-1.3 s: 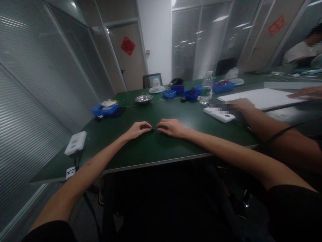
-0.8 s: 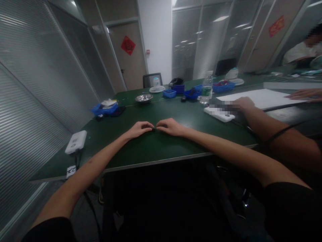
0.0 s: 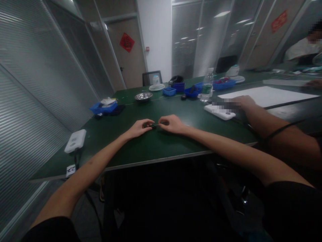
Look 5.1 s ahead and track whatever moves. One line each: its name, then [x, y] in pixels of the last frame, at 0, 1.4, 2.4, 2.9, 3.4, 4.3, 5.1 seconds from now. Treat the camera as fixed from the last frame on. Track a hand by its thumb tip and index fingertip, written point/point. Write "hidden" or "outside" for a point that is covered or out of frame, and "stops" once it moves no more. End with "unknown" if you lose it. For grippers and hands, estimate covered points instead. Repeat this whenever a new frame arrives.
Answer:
small black plastic device: [152, 126] [155, 127] [100, 121] [101, 122] [101, 122] hidden [103, 124]
left hand: [152, 129]/[154, 124] [155, 130]/[157, 128] [101, 126]/[102, 122] [101, 125]/[101, 122] [100, 124]/[101, 121] [100, 124]/[101, 123] [106, 124]/[103, 121]
right hand: [160, 126]/[159, 125] [163, 120]/[164, 120] stops

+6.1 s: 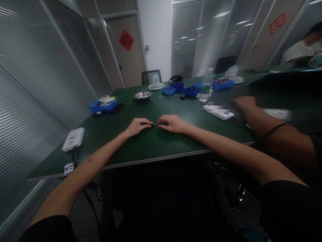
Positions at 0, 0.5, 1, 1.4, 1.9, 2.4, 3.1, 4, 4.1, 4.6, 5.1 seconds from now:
small thin screwdriver: [158, 125] [157, 125] [157, 124] [158, 126] [157, 126] [157, 123] [162, 119] stops
small black plastic device: [152, 126] [151, 126] [153, 125] [153, 127] [153, 126] [152, 126] [109, 119] [104, 121] stops
left hand: [151, 127]/[153, 125] [151, 127]/[154, 126] [153, 130]/[156, 118] [152, 129]/[152, 126] [152, 128]/[153, 126] [151, 128]/[154, 124] [109, 122]/[110, 119] [100, 126]/[99, 126] [100, 126]/[99, 126] [100, 123]/[98, 124] [98, 121]/[99, 120]
right hand: [160, 127]/[158, 124] [159, 128]/[157, 125] [158, 125]/[157, 124] [159, 127]/[158, 126] [158, 128]/[157, 125] [158, 124]/[157, 123] [162, 120]/[162, 119] stops

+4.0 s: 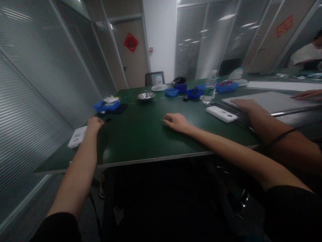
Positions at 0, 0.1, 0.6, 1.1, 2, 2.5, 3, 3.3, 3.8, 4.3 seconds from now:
small black plastic device: [108, 120] [108, 120] [108, 120] [108, 120] [108, 120] [108, 120] [108, 120] [110, 121] [150, 124] [154, 127]
left hand: [104, 124]/[104, 125] [104, 124]/[104, 125] [104, 122]/[103, 123] [103, 120]/[103, 119] [108, 119]/[107, 118] [109, 120]/[107, 118] unknown

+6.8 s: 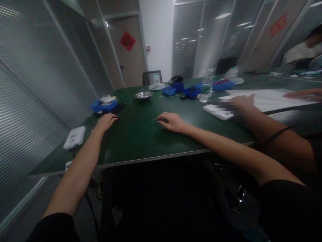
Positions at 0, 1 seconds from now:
left hand: [117, 119]/[118, 119] [108, 121]/[106, 123]

